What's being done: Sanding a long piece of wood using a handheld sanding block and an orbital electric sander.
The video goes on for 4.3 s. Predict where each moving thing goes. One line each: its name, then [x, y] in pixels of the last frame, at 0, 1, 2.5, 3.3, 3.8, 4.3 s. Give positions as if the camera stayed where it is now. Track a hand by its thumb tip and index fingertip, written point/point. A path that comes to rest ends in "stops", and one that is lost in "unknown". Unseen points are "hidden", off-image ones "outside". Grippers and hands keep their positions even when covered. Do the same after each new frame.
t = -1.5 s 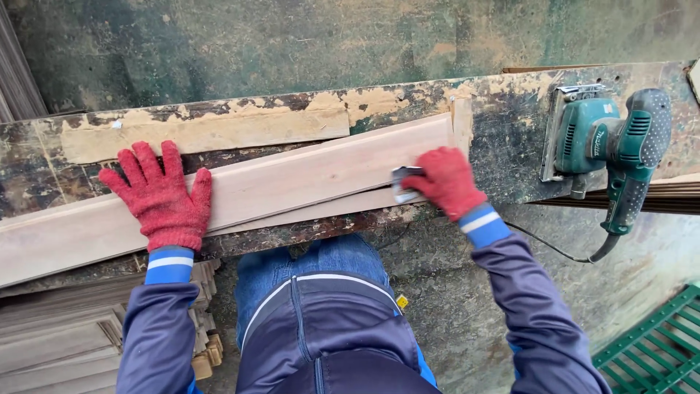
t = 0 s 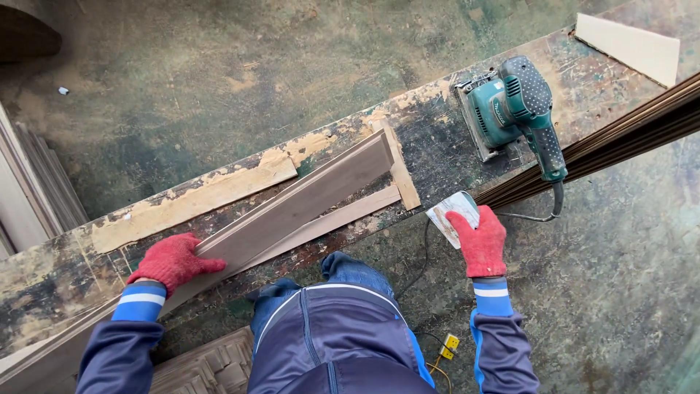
long pale wooden plank: [208, 263] [92, 237] [234, 269] [249, 255] [273, 251] [273, 251]
handheld sanding block: [453, 217] [461, 229] [284, 250] [100, 334] [69, 349] [154, 314]
left hand: [220, 264]/[201, 257] outside [86, 355]/[87, 345] [43, 309]/[45, 300] [41, 313]/[49, 305] [45, 314]/[50, 306]
right hand: [444, 215]/[466, 217] [459, 228]/[471, 227] [278, 254]/[280, 234] [96, 340]/[105, 321] [65, 356]/[77, 342] [150, 321]/[157, 309]

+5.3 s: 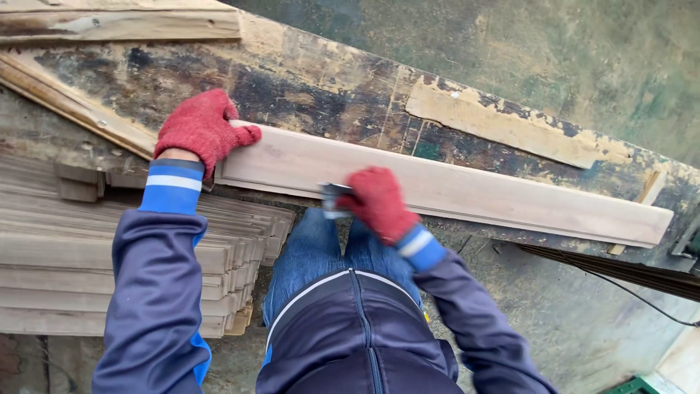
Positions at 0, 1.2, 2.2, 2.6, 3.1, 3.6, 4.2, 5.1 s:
handheld sanding block: [337, 200] [512, 219] [375, 204] [362, 213] [227, 181] [215, 175] [496, 246] [457, 232]
left hand: [255, 132]/[232, 120] [394, 141]/[381, 104] [370, 135]/[363, 98] [240, 134]/[233, 114] [230, 122]/[230, 108] [221, 126]/[222, 111] [280, 99]/[258, 74] [446, 169]/[431, 138]
right hand: [330, 199]/[353, 193] [500, 221]/[520, 222] [380, 206]/[395, 199] [354, 215]/[383, 209] [225, 184]/[251, 176] [216, 182]/[236, 170] [493, 247]/[513, 250] [453, 231]/[474, 229]

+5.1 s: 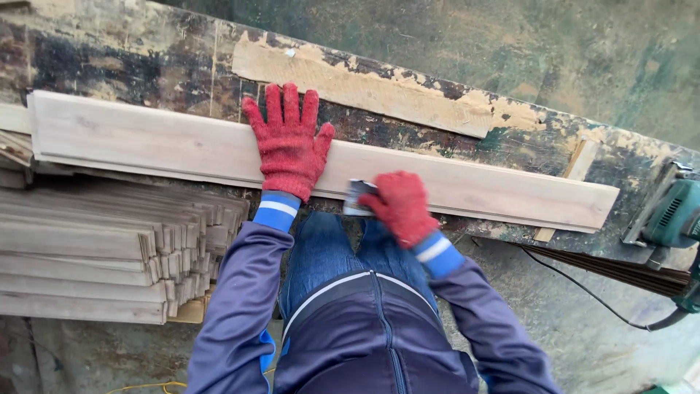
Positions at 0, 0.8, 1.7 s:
handheld sanding block: [361, 198] [466, 209] [533, 218]
left hand: [331, 125]/[312, 91] [333, 125]/[315, 87] [447, 152]/[429, 120]
right hand: [355, 197]/[381, 195] [458, 209]/[480, 207] [524, 218]/[546, 216]

